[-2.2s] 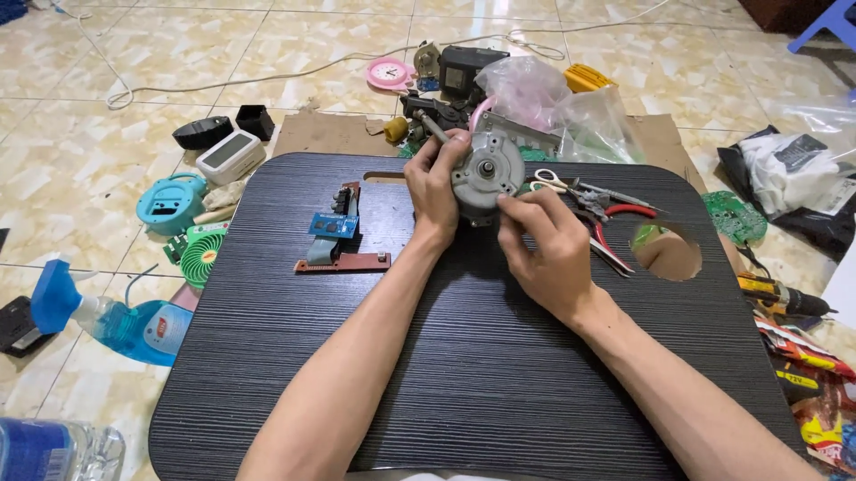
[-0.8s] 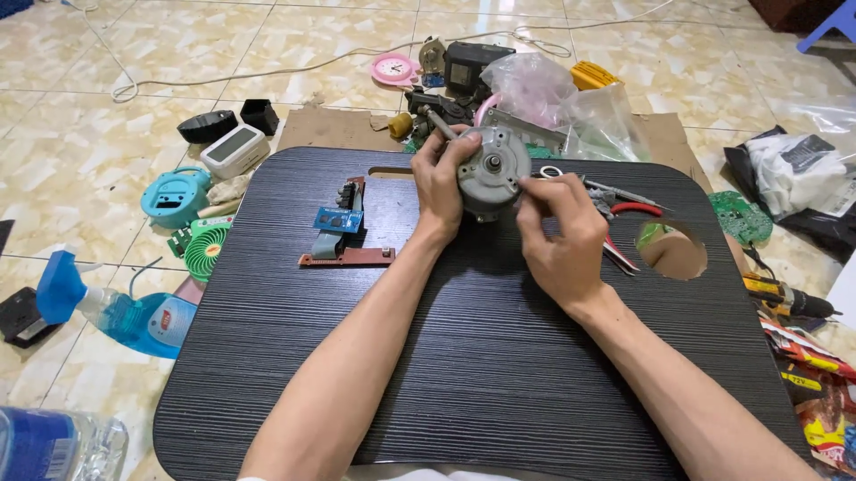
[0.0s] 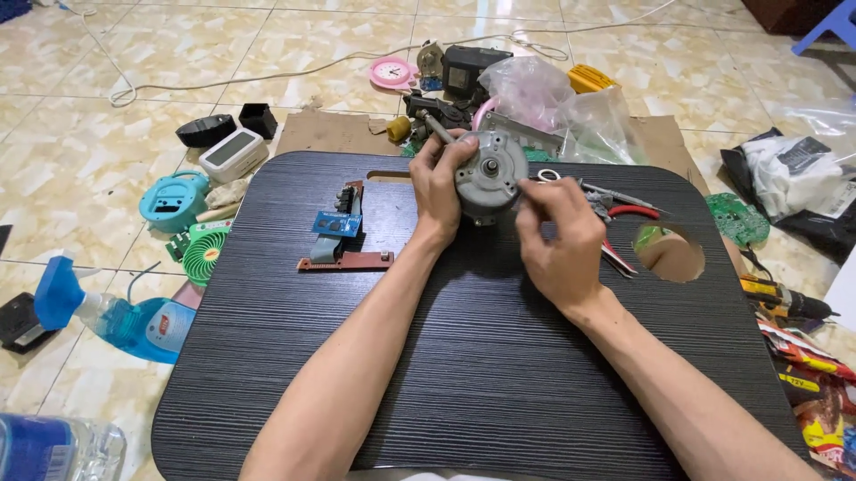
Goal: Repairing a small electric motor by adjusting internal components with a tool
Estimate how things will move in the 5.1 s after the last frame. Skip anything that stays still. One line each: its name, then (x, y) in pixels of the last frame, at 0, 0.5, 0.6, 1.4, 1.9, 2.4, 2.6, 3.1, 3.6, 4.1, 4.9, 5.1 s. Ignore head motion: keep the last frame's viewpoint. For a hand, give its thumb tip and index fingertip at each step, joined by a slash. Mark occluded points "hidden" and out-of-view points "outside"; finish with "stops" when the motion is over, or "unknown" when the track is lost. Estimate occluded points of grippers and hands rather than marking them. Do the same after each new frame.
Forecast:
right hand: (524, 198)/(515, 185) (522, 197)/(512, 187) (507, 212)/(495, 200) (508, 209)/(497, 200) (506, 208)/(495, 199) (507, 209)/(497, 200) (515, 204)/(505, 194) (524, 197)/(512, 187) (523, 198)/(510, 188) (525, 195)/(514, 186) (520, 197)/(513, 190) (516, 200)/(507, 192)

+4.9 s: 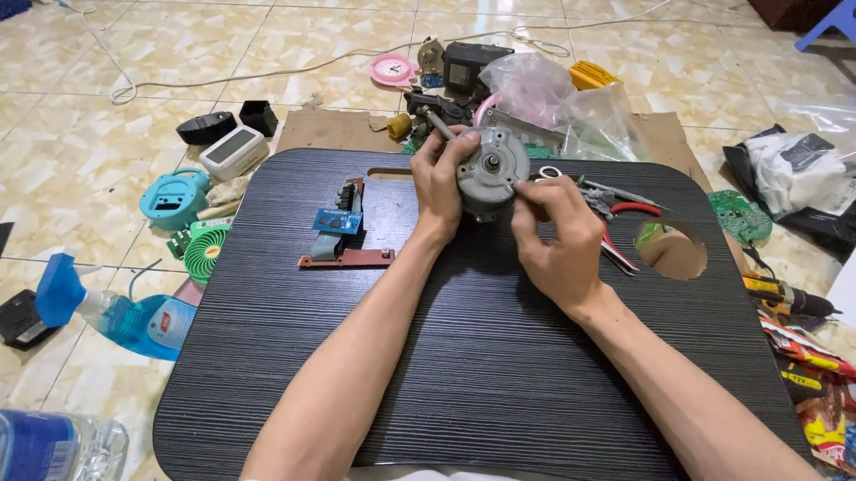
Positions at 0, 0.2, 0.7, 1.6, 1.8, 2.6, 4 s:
right hand: (521, 194)/(514, 187) (517, 197)/(508, 189) (520, 195)/(511, 186) (511, 203)/(500, 194) (518, 199)/(508, 188) (513, 205)/(498, 195) (534, 180)/(530, 163)

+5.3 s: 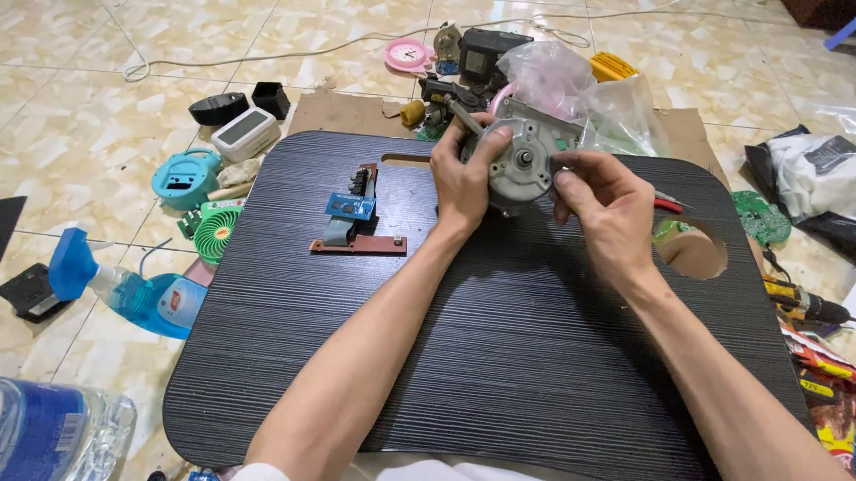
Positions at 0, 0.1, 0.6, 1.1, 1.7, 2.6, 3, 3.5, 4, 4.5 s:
left hand: (515, 131)/(504, 124) (520, 131)/(507, 123) (528, 141)/(513, 130) (529, 144)/(512, 131) (524, 138)/(511, 129) (527, 142)/(516, 130) (527, 140)/(518, 130) (527, 143)/(516, 131) (518, 133)/(508, 125) (527, 138)/(515, 127)
right hand: (559, 176)/(558, 156) (561, 174)/(556, 161) (556, 179)/(554, 163) (556, 177)/(558, 170) (554, 175)/(567, 137) (555, 178)/(564, 150) stops

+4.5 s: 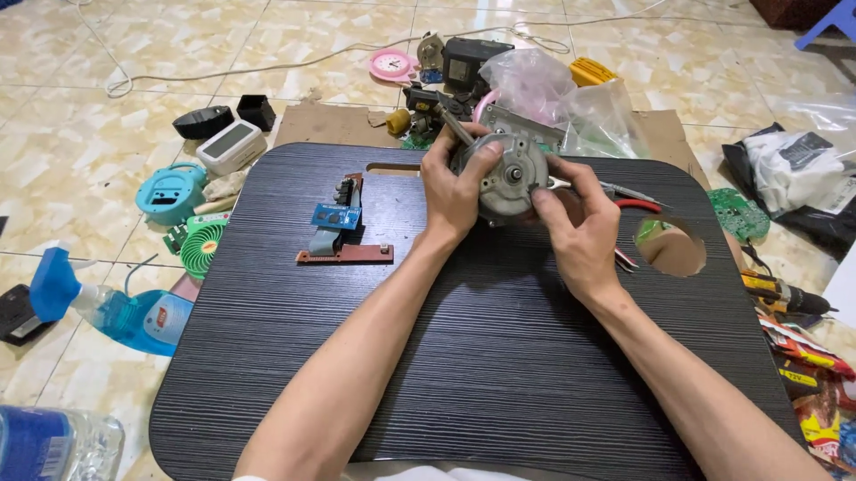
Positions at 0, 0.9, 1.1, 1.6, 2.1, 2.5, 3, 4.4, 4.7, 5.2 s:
left hand: (506, 146)/(495, 135) (509, 149)/(496, 137) (512, 150)/(496, 137) (504, 147)/(493, 137) (508, 148)/(495, 138) (501, 142)/(491, 134) (490, 134)/(482, 129) (494, 123)/(490, 108) (497, 140)/(500, 124) (493, 146)/(490, 126)
right hand: (534, 190)/(542, 161) (537, 187)/(545, 158) (552, 178)/(550, 160) (528, 194)/(543, 161) (551, 181)/(548, 163) (536, 186)/(542, 158) (564, 175)/(568, 167) (525, 190)/(516, 176) stops

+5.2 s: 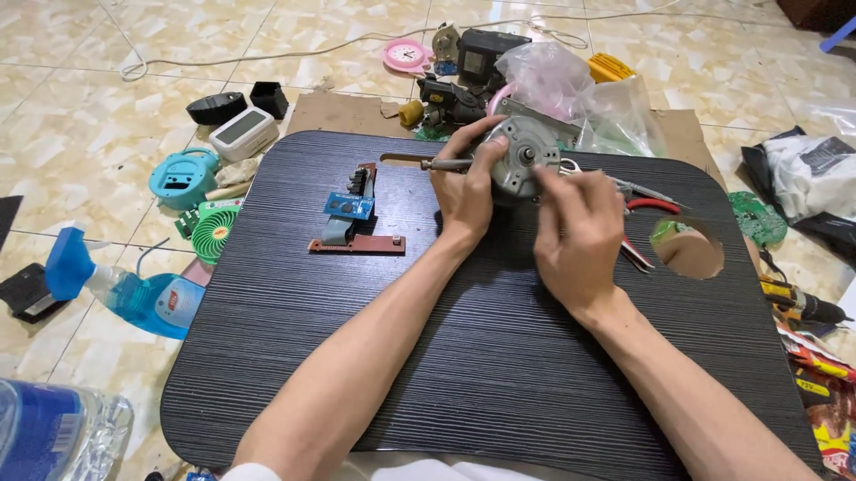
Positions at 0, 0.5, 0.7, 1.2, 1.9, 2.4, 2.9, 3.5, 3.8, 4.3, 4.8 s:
right hand: (546, 186)/(532, 166) (555, 181)/(540, 162) (547, 185)/(528, 168) (550, 183)/(532, 165) (535, 198)/(517, 181) (559, 180)/(541, 158) (547, 184)/(533, 169) (551, 182)/(534, 161) (533, 194)/(515, 177) (546, 187)/(525, 170) (556, 181)/(539, 158)

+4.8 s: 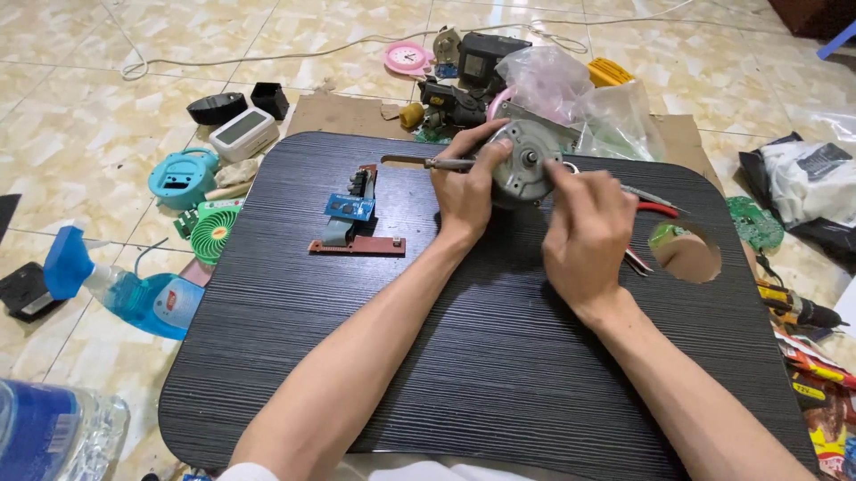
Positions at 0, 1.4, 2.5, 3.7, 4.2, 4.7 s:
left hand: (517, 143)/(511, 122) (508, 144)/(508, 121) (513, 140)/(512, 119) (530, 149)/(525, 123) (541, 149)/(536, 120) (536, 151)/(534, 121)
right hand: (559, 183)/(542, 159) (534, 203)/(512, 186) (535, 197)/(522, 177) (537, 195)/(532, 184) (540, 189)/(534, 179) (534, 195)/(526, 186)

